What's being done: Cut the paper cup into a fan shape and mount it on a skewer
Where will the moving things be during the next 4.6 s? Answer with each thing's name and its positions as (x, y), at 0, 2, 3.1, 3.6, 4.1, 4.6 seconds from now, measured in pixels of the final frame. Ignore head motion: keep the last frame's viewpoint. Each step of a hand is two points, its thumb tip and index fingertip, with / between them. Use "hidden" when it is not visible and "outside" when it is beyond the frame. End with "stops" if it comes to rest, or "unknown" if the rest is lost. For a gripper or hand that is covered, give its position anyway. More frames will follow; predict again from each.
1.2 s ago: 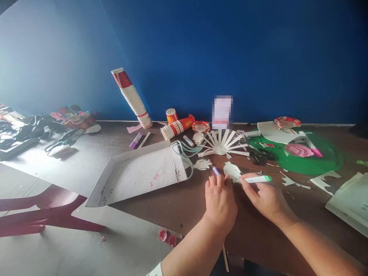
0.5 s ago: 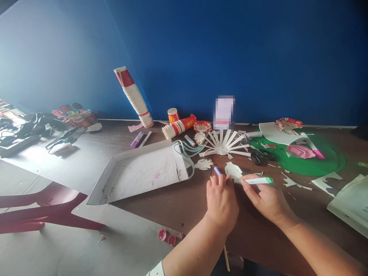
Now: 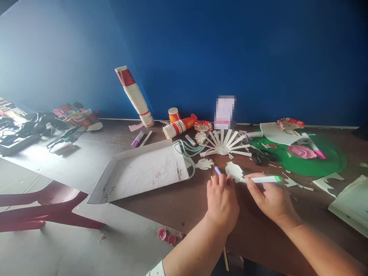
white marker with green end: (266, 179) (277, 178) (283, 175) (283, 175) (283, 175) (269, 174)
white paper figure cutout: (235, 171) (236, 173) (241, 153) (241, 155) (235, 157) (238, 161)
left hand: (229, 188)/(230, 177) (231, 174)/(223, 164) (242, 158)/(234, 157) (243, 159)/(236, 155) (234, 157)/(232, 155) (235, 163)/(232, 154)
right hand: (249, 179)/(246, 178) (282, 175)/(274, 165) (265, 177)/(256, 171) (259, 178)/(250, 173) (291, 163)/(281, 157) (285, 167)/(272, 168)

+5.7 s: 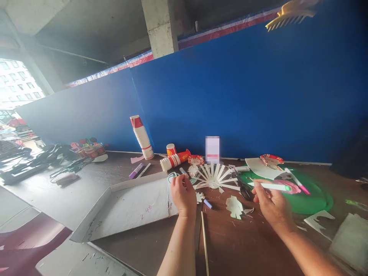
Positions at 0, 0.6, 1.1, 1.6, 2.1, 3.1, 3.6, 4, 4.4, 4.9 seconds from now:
white marker with green end: (271, 186) (263, 189) (263, 195) (259, 197) (255, 197) (258, 191) (258, 189) (257, 189) (255, 194) (251, 192)
white paper figure cutout: (200, 197) (213, 190) (225, 184) (230, 188) (229, 190) (216, 190) stops
left hand: (186, 178)/(190, 177) (205, 203)/(208, 205) (220, 190)/(229, 188) (218, 189)/(224, 179) (222, 191)/(222, 194) (211, 188)/(210, 190) (249, 240)/(245, 241) (240, 239)/(239, 239) (241, 236)/(240, 237) (253, 253)/(250, 251)
right hand: (256, 182)/(254, 185) (249, 185)/(246, 189) (246, 186)/(242, 183) (240, 190)/(240, 187) (238, 191)/(239, 187) (247, 186)/(243, 182) (245, 185)/(241, 186) (245, 186)/(240, 188) (239, 191)/(238, 188) (238, 193)/(237, 195)

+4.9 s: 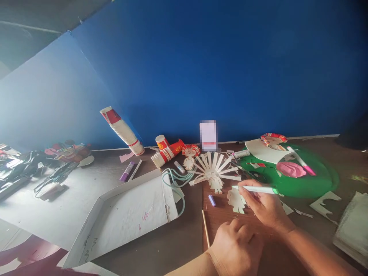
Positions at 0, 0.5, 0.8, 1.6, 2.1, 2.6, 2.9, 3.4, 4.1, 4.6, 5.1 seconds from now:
left hand: (259, 249)/(256, 247) (261, 258)/(256, 256) (266, 265)/(261, 262) (238, 220)/(241, 209) (238, 215)/(241, 208) (240, 217)/(242, 210) (241, 221)/(242, 210) (240, 221)/(241, 207) (241, 223)/(242, 209) (243, 222)/(241, 206) (242, 221)/(241, 206)
right hand: (240, 188)/(239, 188) (242, 190)/(243, 194) (242, 190)/(244, 195) (244, 188)/(246, 191) (241, 186)/(243, 189) (240, 187)/(242, 190) (239, 187)/(240, 189) (238, 188)/(239, 189) stops

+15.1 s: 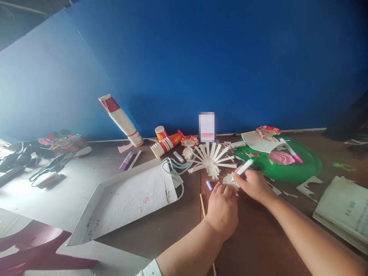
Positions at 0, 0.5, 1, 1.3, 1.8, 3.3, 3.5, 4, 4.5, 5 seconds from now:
white marker with green end: (244, 167) (244, 167) (245, 167) (245, 166) (245, 166) (246, 164) (246, 164) (247, 164) (254, 166) (250, 169)
right hand: (234, 173)/(237, 179) (233, 173)/(236, 178) (233, 173)/(235, 175) (233, 173)/(236, 175) (234, 173)/(236, 175) (235, 170)/(238, 173) (235, 170)/(238, 172) (236, 170)/(237, 172) (239, 170)/(241, 173) (237, 172)/(240, 176)

